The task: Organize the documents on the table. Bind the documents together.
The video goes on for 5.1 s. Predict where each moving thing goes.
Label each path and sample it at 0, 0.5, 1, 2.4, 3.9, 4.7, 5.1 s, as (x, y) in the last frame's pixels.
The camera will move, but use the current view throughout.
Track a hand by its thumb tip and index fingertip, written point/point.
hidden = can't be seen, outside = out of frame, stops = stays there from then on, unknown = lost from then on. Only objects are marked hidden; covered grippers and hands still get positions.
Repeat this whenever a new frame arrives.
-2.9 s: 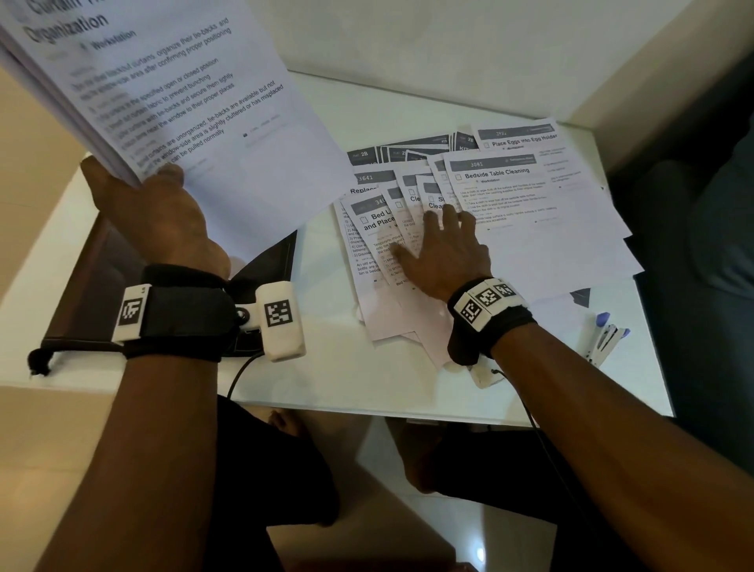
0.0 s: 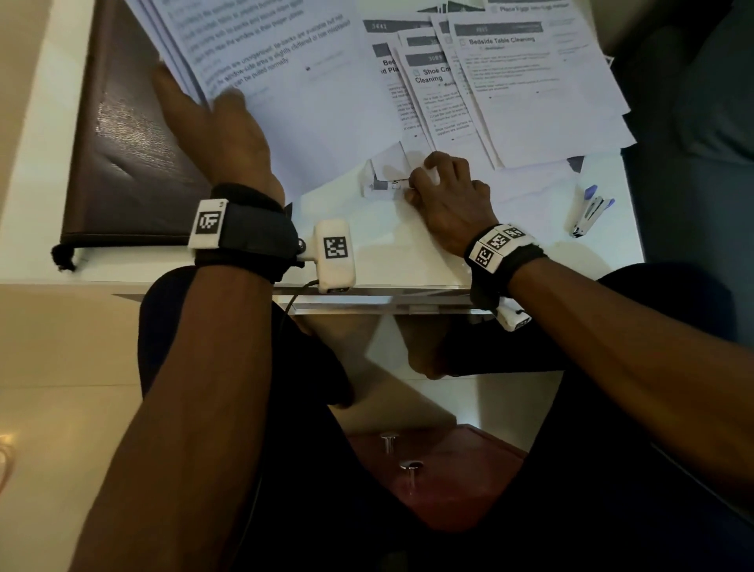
Curtain Tie-back paper stack: hidden (262, 75) (319, 53) (514, 135) (521, 133) (527, 132) (622, 87)
Organize Napkins sheet: (471, 200) (439, 229) (447, 240) (511, 270) stops
right hand: (408, 199)/(415, 193) (378, 260)/(391, 248) (433, 229)/(437, 211) (525, 184)/(544, 142) (550, 157)/(582, 109) (542, 173)/(569, 128) outside

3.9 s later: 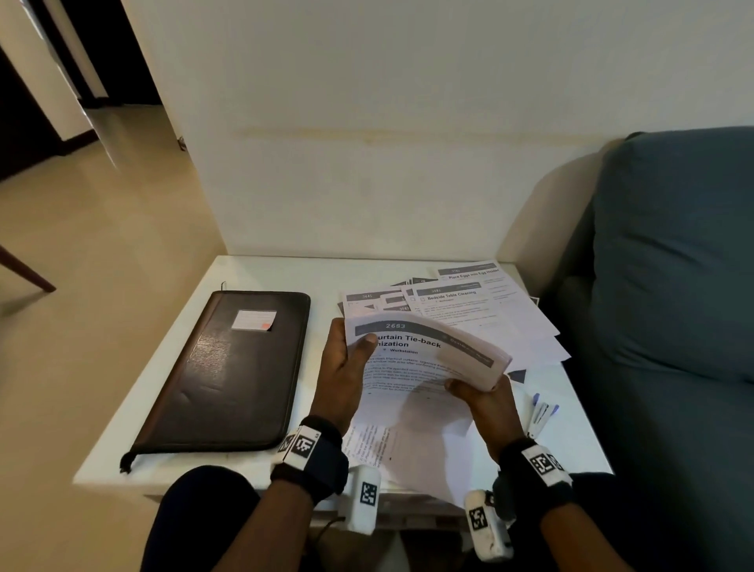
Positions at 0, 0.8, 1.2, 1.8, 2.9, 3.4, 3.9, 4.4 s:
Curtain Tie-back paper stack: (412, 375) (414, 374) (425, 363) (423, 414) (420, 416) (419, 409) (422, 393) (412, 372)
left hand: (372, 337)/(368, 324) (367, 332)/(357, 322) (390, 307)/(391, 308) (412, 329)/(415, 314) (412, 334)/(417, 326) (407, 338)/(411, 345) (414, 324)/(407, 339) (409, 304)/(404, 316)
right hand: (448, 385)/(453, 357) (450, 394)/(451, 368) (502, 294)/(513, 254) (433, 314)/(432, 310) (427, 322)/(417, 314) (438, 346)/(443, 355) (502, 329)/(483, 348) (534, 403)/(548, 400)

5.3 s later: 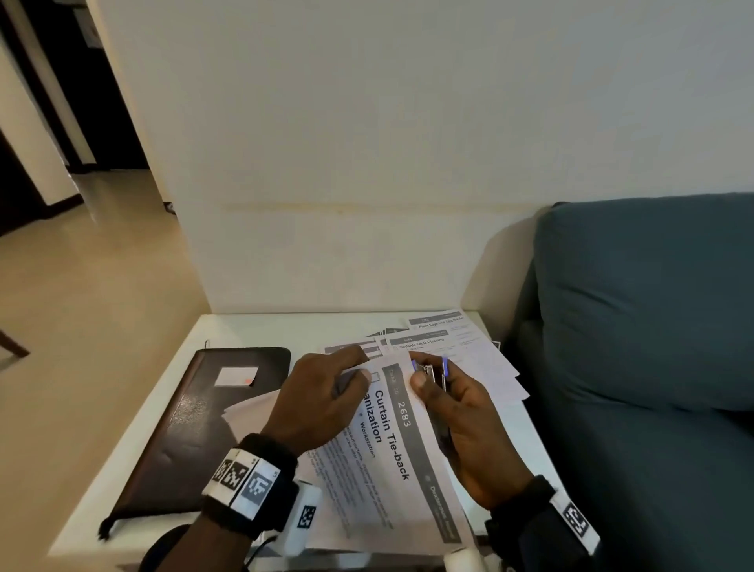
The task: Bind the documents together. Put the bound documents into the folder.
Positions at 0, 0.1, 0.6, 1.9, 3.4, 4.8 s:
Curtain Tie-back paper stack: (359, 460) (360, 460) (346, 467) (347, 467) (348, 466) (234, 415)
white and blue stapler: (436, 383) (438, 389) (444, 408) (421, 409) (430, 392) (271, 393)
left hand: (369, 368)/(371, 385) (369, 367)/(371, 384) (380, 382)/(376, 402) (383, 387)/(376, 394) (379, 382)/(372, 392) (175, 422)/(171, 412)
right hand: (421, 378)/(405, 359) (418, 380)/(403, 361) (447, 384)/(425, 387) (413, 397)/(403, 389) (407, 398)/(403, 362) (258, 402)/(260, 405)

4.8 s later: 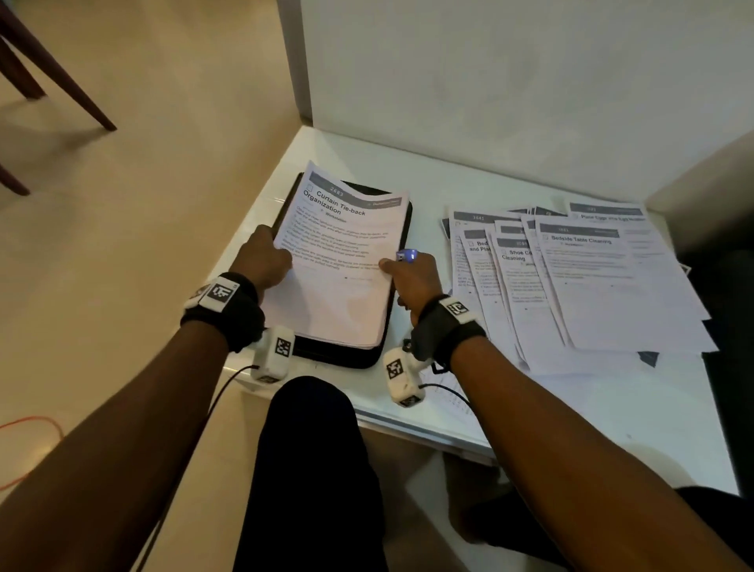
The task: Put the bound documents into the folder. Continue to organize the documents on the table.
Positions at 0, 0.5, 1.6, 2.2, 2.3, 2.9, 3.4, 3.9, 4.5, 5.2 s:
Curtain Tie-back paper stack: (336, 259) (329, 269) (322, 270) stops
white and blue stapler: (406, 256) (430, 282) (660, 392) (669, 406) stops
Bedside Table Cleaning sheet: (613, 283) (613, 283) (613, 283) (614, 283) (610, 283) (545, 306) (558, 311) (518, 311) (500, 339) (499, 318)
Place Eggs into Egg Holder sheet: (630, 230) (630, 230) (630, 230) (630, 230) (630, 230) (582, 233) (616, 247) (616, 247) (616, 247) (580, 287)
Shoe Counter Surface Cleaning sheet: (530, 295) (530, 295) (530, 295) (530, 295) (530, 295) (476, 278) (485, 278) hidden hidden hidden
left hand: (282, 256)/(276, 242) (290, 267)/(266, 253) (566, 359)/(567, 340) (582, 317)/(580, 277) (590, 322)/(585, 278) (515, 357)/(506, 301) (522, 330)/(516, 287) (481, 305)/(471, 272) (458, 331)/(467, 305) (454, 314)/(461, 290)
right hand: (380, 259)/(380, 263) (405, 287)/(411, 295) (658, 389)/(666, 401) (660, 292)/(697, 279) (652, 293)/(694, 277) (565, 335)/(598, 309) (602, 331)/(598, 319) (567, 347)/(562, 332) (560, 361)/(557, 343) (572, 326)/(618, 313)

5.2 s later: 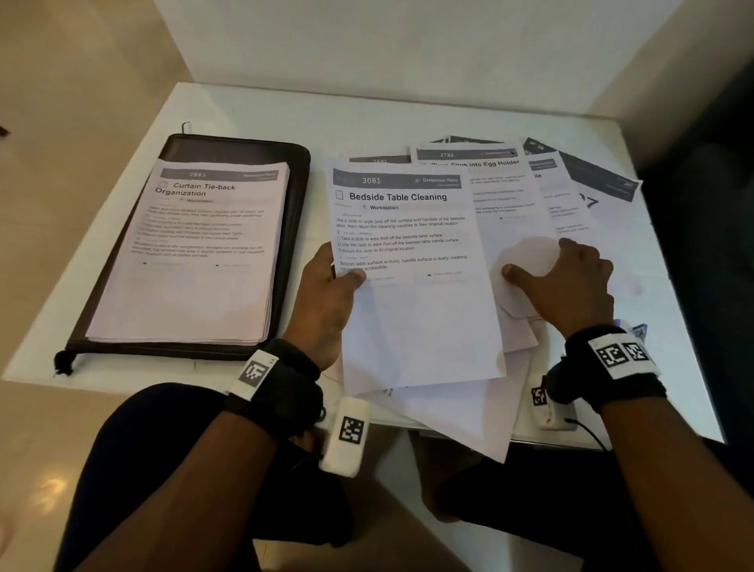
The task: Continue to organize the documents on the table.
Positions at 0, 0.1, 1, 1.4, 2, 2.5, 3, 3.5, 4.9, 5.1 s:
Bedside Table Cleaning sheet: (412, 274) (402, 269) (381, 273) (353, 276) (389, 333) (400, 314) (343, 247) (300, 229) (326, 243) (324, 241)
Place Eggs into Egg Holder sheet: (501, 218) (498, 221) (508, 223) (572, 236) (504, 302) (476, 268) (428, 245) (389, 235) (386, 217) (380, 218)
Wipe the Coffee Table sheet: (563, 206) (563, 206) (563, 206) (563, 206) (563, 206) (563, 206) (532, 230) (550, 226) (565, 235) (565, 235)
left hand: (356, 277)/(362, 247) (348, 275)/(354, 245) (329, 278)/(336, 246) (298, 283)/(298, 249) (332, 329)/(341, 301) (351, 328)/(357, 289) (314, 265)/(303, 225) (282, 246)/(261, 214) (295, 263)/(281, 228) (289, 258)/(276, 225)
right hand: (509, 269)/(565, 246) (511, 272)/(571, 246) (578, 259)/(580, 240) (631, 292)/(634, 258) (533, 368)/(522, 332) (497, 362)/(476, 336) (487, 271)/(520, 240) (481, 271)/(511, 240) (424, 350)/(437, 316) (416, 348)/(436, 311)

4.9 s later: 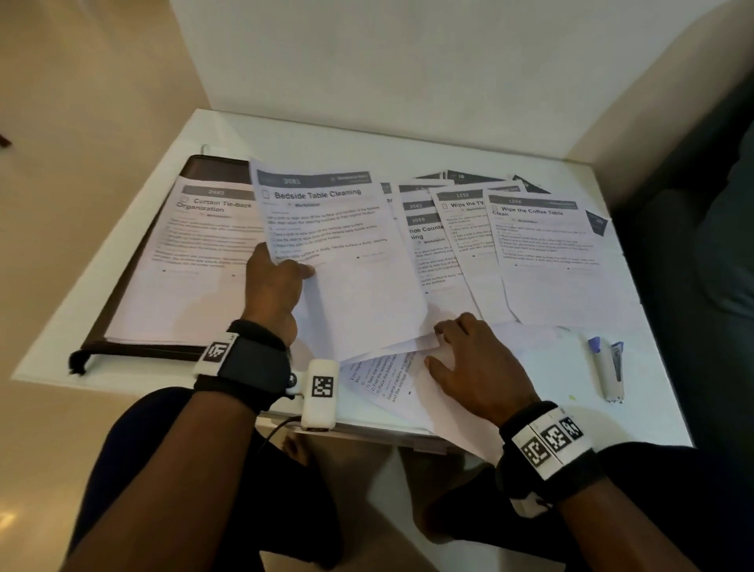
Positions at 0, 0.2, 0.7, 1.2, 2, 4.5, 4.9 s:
Bedside Table Cleaning sheet: (342, 257) (341, 255) (332, 268) (352, 293) (341, 353) hidden (376, 304)
Place Eggs into Egg Holder sheet: (398, 236) (395, 236) (389, 270) hidden hidden hidden hidden
Shoe Counter Surface Cleaning sheet: (442, 271) (442, 271) (453, 266) (429, 271) (385, 289) hidden (559, 203)
left hand: (310, 275)/(298, 243) (305, 270)/(293, 240) (302, 274)/(290, 246) (347, 293)/(342, 266) (326, 263)/(337, 259) unknown
right hand: (426, 359)/(437, 328) (418, 357)/(436, 324) (473, 308)/(469, 293) (425, 320)/(417, 301) (366, 356)/(354, 330) unknown

